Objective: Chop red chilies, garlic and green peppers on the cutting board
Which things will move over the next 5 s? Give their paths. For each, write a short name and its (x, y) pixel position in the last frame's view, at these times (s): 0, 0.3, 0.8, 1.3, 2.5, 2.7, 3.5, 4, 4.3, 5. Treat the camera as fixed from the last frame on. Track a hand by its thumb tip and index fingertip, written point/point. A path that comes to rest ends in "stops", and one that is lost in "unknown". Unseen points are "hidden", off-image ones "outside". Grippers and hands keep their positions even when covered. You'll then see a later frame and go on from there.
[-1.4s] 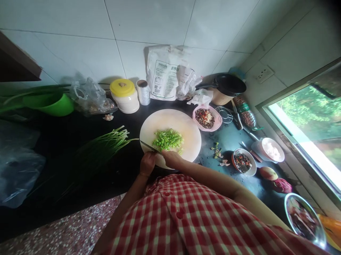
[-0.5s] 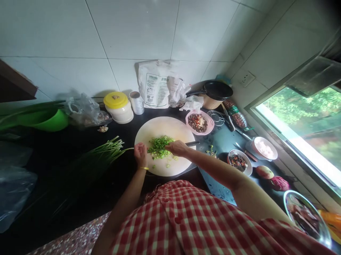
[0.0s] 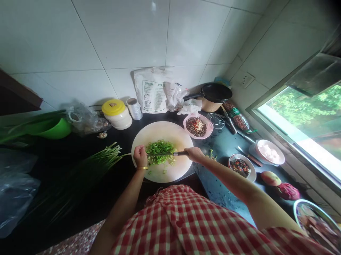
black-handled kitchen cleaver: (166, 154) (166, 148) (168, 145) (170, 144) (172, 149) (176, 146) (170, 150) (168, 147) (167, 153) (164, 151)
left hand: (142, 147)/(142, 146) (143, 142)/(143, 141) (146, 138)/(146, 136) (148, 131)/(149, 129) (156, 128)/(157, 127) (161, 128)/(162, 127) (155, 131)/(155, 130) (149, 133)/(149, 132) (147, 138)/(147, 137) (144, 138)/(144, 137)
right hand: (188, 154)/(186, 153) (189, 148)/(185, 148) (189, 145)/(186, 145) (191, 147)/(187, 146) (188, 161)/(187, 159) (193, 160)/(192, 158) (189, 163)/(187, 160) (190, 156)/(187, 154) (188, 159)/(185, 158) (186, 155)/(183, 154)

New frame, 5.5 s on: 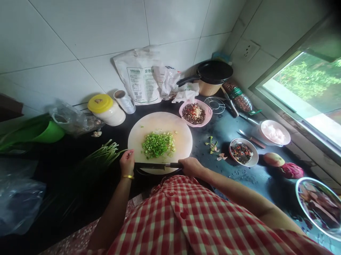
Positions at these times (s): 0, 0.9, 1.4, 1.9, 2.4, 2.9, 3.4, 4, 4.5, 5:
black-handled kitchen cleaver: (158, 166) (161, 138) (161, 137) (165, 139) (167, 137) (168, 139) (173, 139) (171, 142) (167, 143) (162, 131)
left hand: (134, 152)/(134, 149) (138, 132)/(138, 130) (138, 129)/(139, 128) (152, 116)/(153, 116) (155, 116)/(156, 116) (158, 119)/(159, 118) (165, 116)/(166, 116) (165, 116)/(166, 115) (164, 118)/(165, 117) (140, 122)/(141, 121)
right hand: (184, 166)/(182, 165) (184, 139)/(182, 139) (183, 138)/(181, 138) (176, 155)/(175, 149) (178, 154)/(179, 150) (182, 155)/(181, 152) (187, 155)/(186, 152) (183, 158)/(183, 156) (177, 162)/(178, 159) (181, 130)/(180, 129)

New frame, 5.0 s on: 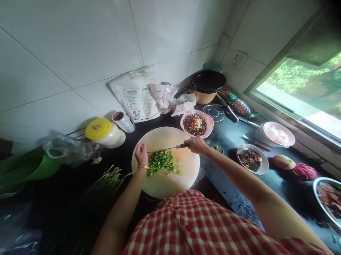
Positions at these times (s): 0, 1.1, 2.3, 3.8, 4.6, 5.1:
black-handled kitchen cleaver: (167, 149) (165, 168) (166, 156) (158, 167) (166, 170) (172, 162)
left hand: (143, 143)/(143, 141) (145, 147)/(146, 146) (146, 143)/(147, 141) (138, 149)/(140, 147) (145, 153)/(145, 151) (148, 163)/(147, 160)
right hand: (187, 145)/(184, 144) (184, 179)/(183, 176) (189, 162)/(186, 160) (180, 177)/(179, 174) (193, 179)/(189, 175) (193, 153)/(190, 153)

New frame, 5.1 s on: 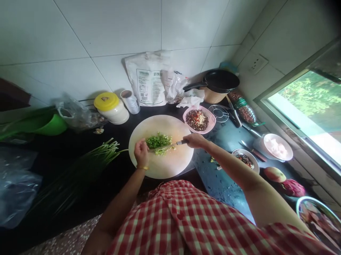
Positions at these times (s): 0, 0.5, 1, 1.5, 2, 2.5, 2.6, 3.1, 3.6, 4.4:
black-handled kitchen cleaver: (167, 147) (162, 148) (163, 138) (163, 138) (164, 134) (166, 130) (167, 130) (164, 131) (182, 141) (155, 150)
left hand: (145, 142)/(145, 139) (141, 129)/(141, 128) (143, 124)/(144, 123) (145, 125)/(145, 125) (145, 122)/(146, 121) (145, 123)/(145, 121) (146, 122)/(146, 120) (145, 123)/(146, 122) (176, 119)/(176, 119) (146, 125)/(147, 125)
right hand: (189, 144)/(186, 143) (181, 153)/(180, 152) (184, 147)/(181, 145) (184, 146)/(182, 144) (186, 138)/(183, 137) (187, 130)/(184, 130) (187, 130)/(184, 130) (185, 135)/(183, 135) (193, 160)/(195, 157) (168, 167)/(170, 164)

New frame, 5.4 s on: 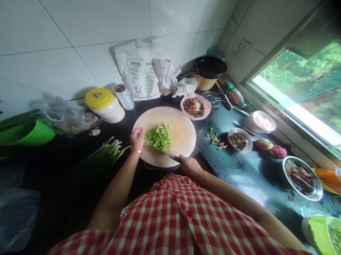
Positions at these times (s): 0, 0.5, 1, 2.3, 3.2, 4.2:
black-handled kitchen cleaver: (161, 151) (159, 146) (159, 145) (161, 151) (161, 139) (162, 145)
left hand: (142, 130)/(143, 130) (139, 129)/(139, 128) (137, 129)/(138, 128) (137, 135)/(137, 134) (138, 127)/(138, 126) (139, 127)/(139, 126)
right hand: (181, 163)/(180, 161) (183, 154)/(180, 151) (182, 152)/(179, 150) (183, 154)/(181, 154) (183, 143)/(181, 142) (183, 147)/(181, 147)

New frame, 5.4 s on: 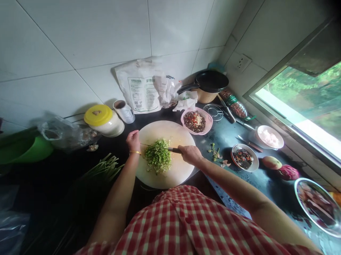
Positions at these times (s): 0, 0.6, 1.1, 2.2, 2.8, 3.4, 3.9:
black-handled kitchen cleaver: (160, 147) (162, 157) (163, 162) (166, 150) (166, 140) (164, 145) (158, 177)
left hand: (139, 135)/(139, 133) (139, 141)/(140, 140) (140, 147)/(140, 145) (144, 135)/(144, 134) (145, 128)/(145, 127) (143, 128)/(144, 127) (142, 152)/(143, 153)
right hand: (182, 155)/(180, 153) (184, 164)/(181, 163) (186, 166)/(184, 165) (188, 152)/(185, 151) (186, 143)/(184, 142) (185, 153)/(183, 152) (180, 188)/(180, 185)

